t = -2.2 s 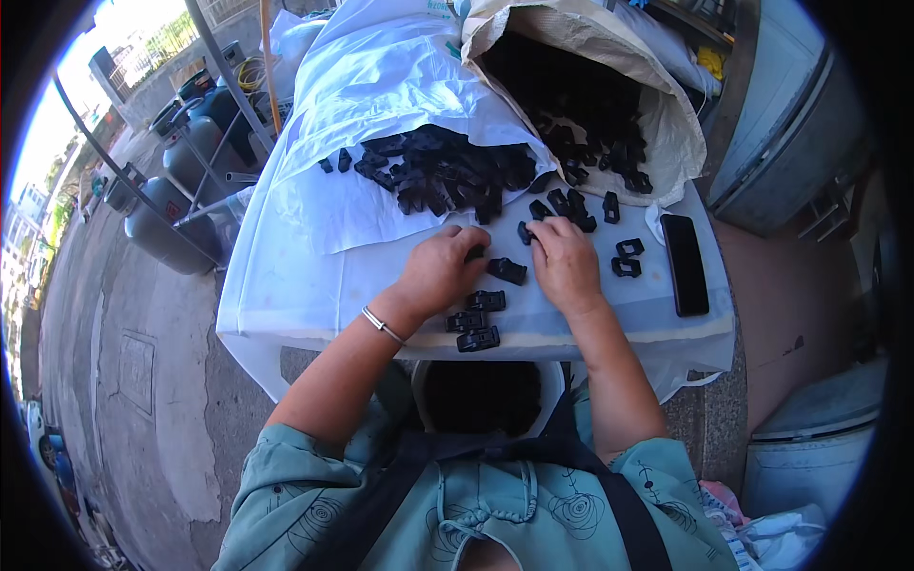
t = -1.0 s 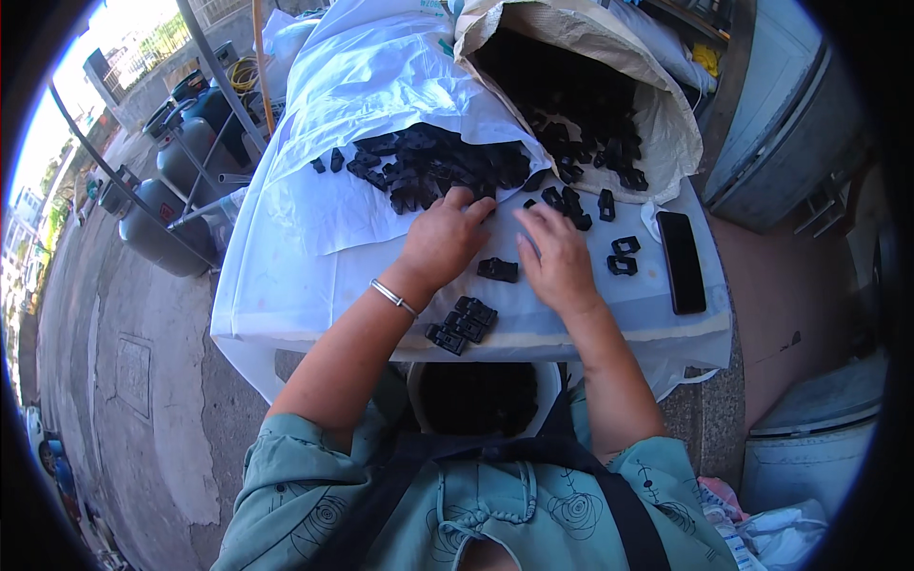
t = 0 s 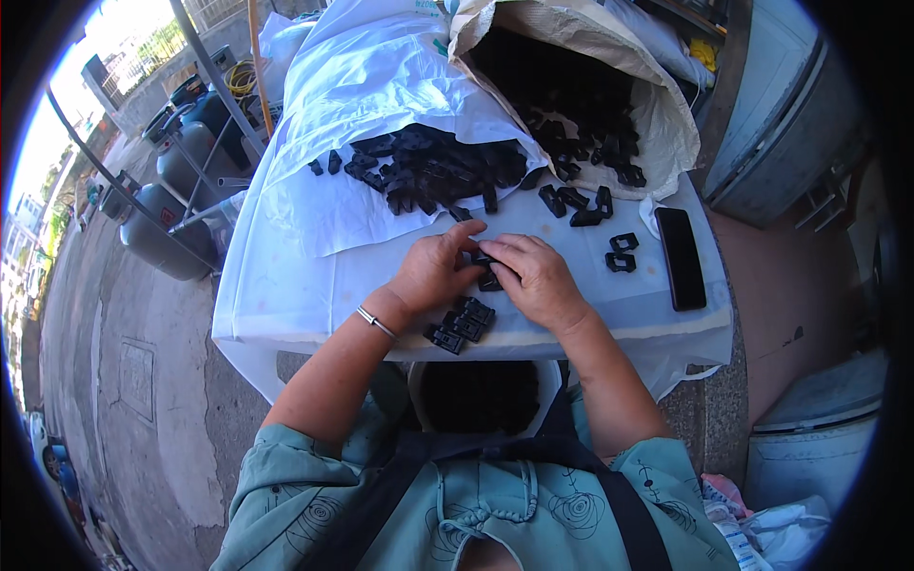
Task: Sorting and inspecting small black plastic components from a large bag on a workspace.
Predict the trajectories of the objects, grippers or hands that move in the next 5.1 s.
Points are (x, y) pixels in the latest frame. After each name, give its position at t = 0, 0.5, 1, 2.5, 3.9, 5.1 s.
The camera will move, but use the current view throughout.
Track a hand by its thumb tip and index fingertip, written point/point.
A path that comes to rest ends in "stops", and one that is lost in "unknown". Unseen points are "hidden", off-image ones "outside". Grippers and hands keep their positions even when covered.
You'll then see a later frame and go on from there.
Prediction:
black plastic buckle: (483, 258) (485, 262) (476, 326) stops
black plastic buckle: (624, 243) (624, 243) hidden (561, 269) hidden hidden
black plastic buckle: hidden hidden hidden hidden (534, 247) (497, 294)
left hand: (475, 271)/(480, 223) (469, 269)/(477, 229) (463, 239)/(465, 226) (479, 225)/(491, 202) (477, 247)/(474, 220) unknown
right hand: (496, 267)/(484, 241) (493, 276)/(488, 248) (583, 222)/(589, 206) (562, 265)/(561, 247) (534, 257)/(535, 226) (629, 153)/(637, 137)

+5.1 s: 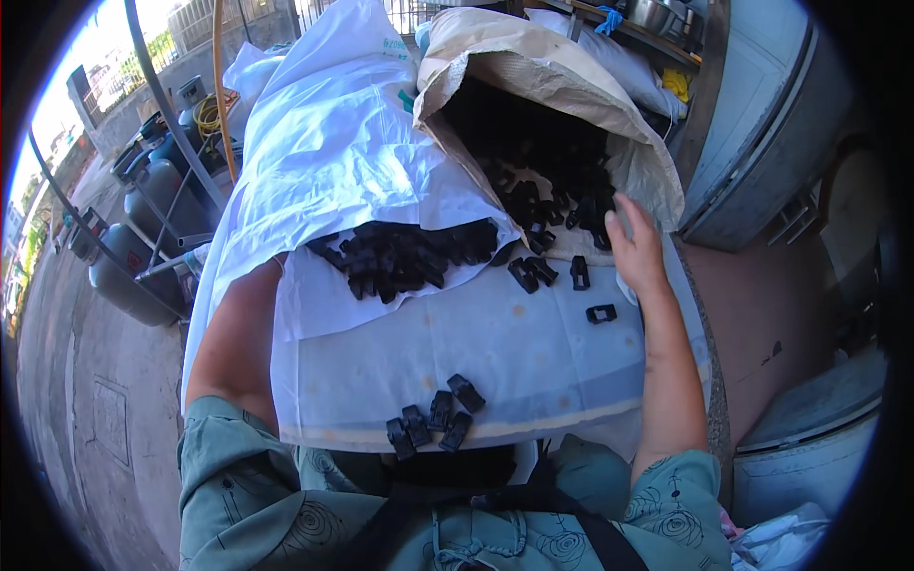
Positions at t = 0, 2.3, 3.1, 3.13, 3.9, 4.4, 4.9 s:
white woven sack: hidden (324, 160) (332, 154) (332, 154) (332, 154) (332, 154) (321, 141)
black plastic buckle: (456, 431) (456, 431) (456, 431) (456, 431) (490, 439) hidden hidden
black plastic buckle: (466, 393) (466, 393) (466, 393) (466, 393) (485, 414) hidden hidden
black plastic buckle: hidden (557, 246) (516, 361) (512, 360) (523, 357) (503, 366) (501, 360)
right hand: (607, 213)/(615, 192) (548, 254)/(558, 226) (515, 373)/(515, 344) (514, 372)/(512, 344) (525, 367)/(531, 335) (499, 376)/(505, 344) (502, 373)/(508, 343)

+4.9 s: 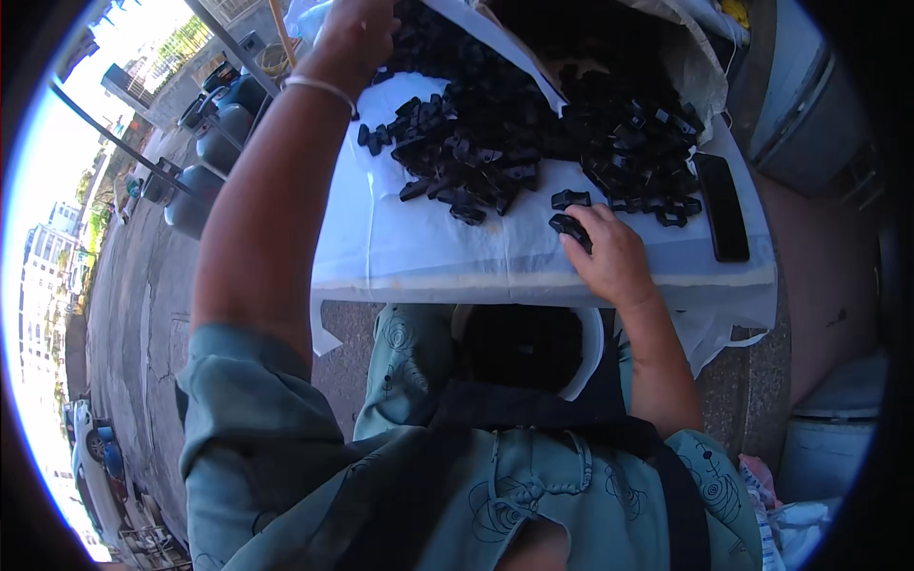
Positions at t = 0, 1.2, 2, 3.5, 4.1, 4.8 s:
black plastic buckle: (571, 200) (571, 200) (571, 200) (518, 228) (498, 235) (522, 246)
black plastic buckle: (570, 228) (571, 221) (483, 253) (512, 283) stops
left hand: (403, 23)/outside (494, 229)/(495, 207) (509, 262)/(509, 207) (503, 254)/(505, 221) (503, 253)/(503, 204) (505, 206)/(517, 184)
right hand: (570, 240)/(576, 212) (575, 232)/(579, 202) (522, 258)/(506, 236) (538, 238)/(526, 211) (521, 255)/(506, 236) (513, 259)/(506, 236)

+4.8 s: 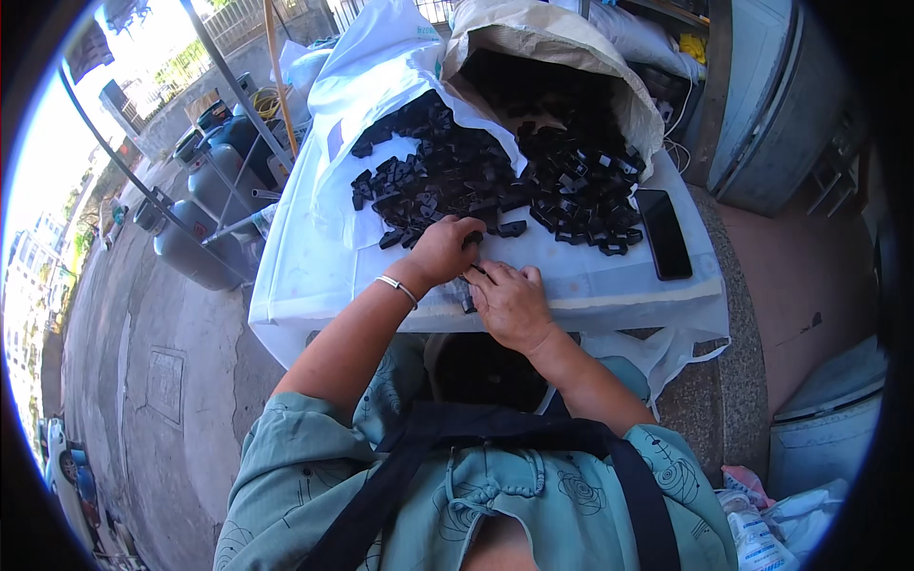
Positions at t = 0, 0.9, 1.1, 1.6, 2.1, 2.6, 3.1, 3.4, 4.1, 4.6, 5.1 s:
black plastic buckle: (476, 271) (470, 292) stops
black plastic buckle: hidden hidden (507, 258) (508, 243) (461, 262) (468, 263) (484, 279) stops
black plastic buckle: hidden hidden hidden hidden hidden hidden hidden (597, 219) (509, 241) (494, 252) (505, 271)
black plastic buckle insert: (473, 238) (472, 270) (474, 269) (485, 276) (472, 272) hidden hidden hidden hidden hidden hidden
left hand: (468, 248)/(479, 228) (469, 283)/(469, 259) (457, 266)/(478, 252) (475, 288)/(480, 255) (476, 286)/(476, 237) (475, 265)/(482, 239) (480, 259)/(494, 251) (485, 234)/(503, 224) (499, 270)/(514, 248) (494, 245)/(503, 224) (495, 257)/(497, 247)
right hand: (475, 291)/(469, 272) (558, 261)/(561, 251) (524, 260)/(526, 257) (529, 262)/(528, 244) (495, 270)/(490, 255) (494, 278)/(490, 262) (535, 241)/(542, 235) (600, 224)/(612, 205) (536, 262)/(532, 234) (521, 277)/(509, 261) (550, 244)/(557, 229)

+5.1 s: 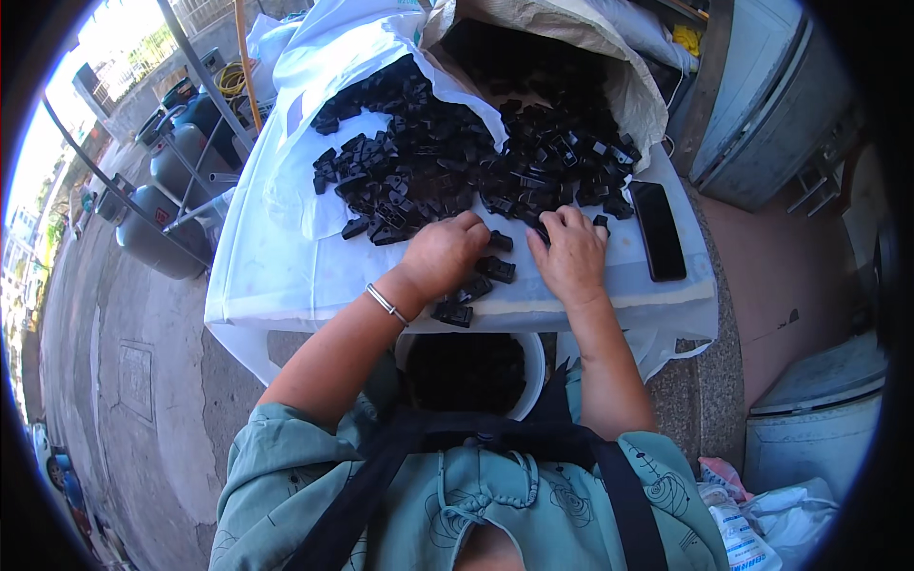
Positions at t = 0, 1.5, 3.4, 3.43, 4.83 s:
black plastic buckle: hidden (528, 235) (500, 272) stops
black plastic buckle: hidden hidden (543, 254) (545, 256) (469, 259)
left hand: (476, 248)/(478, 237) (466, 248)/(470, 227) (472, 246)/(476, 224) (475, 247)/(480, 229) (438, 285)/(430, 244)
right hand: (537, 235)/(545, 219) (519, 234)/(522, 218) (546, 247)/(551, 238) (548, 252)/(554, 246) (489, 267)/(486, 236)

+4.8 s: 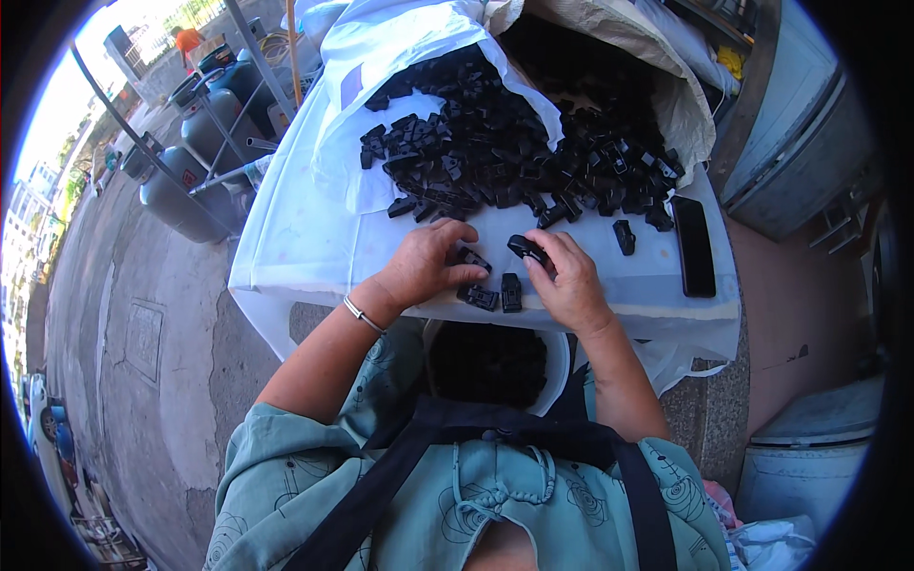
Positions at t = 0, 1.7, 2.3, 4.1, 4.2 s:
black plastic buckle: (527, 250) (487, 280) (487, 280) hidden hidden
black plastic buckle: hidden (528, 258) (489, 255) (486, 299) (486, 299)
left hand: (476, 274)/(473, 231) (481, 222)/(482, 200) (493, 272)/(500, 225) (452, 225)/(449, 207) (453, 225)/(451, 209)
right hand: (530, 261)/(530, 230) (548, 266)/(548, 250) (512, 268)/(499, 250) (515, 261)/(503, 246) (514, 261)/(502, 245)

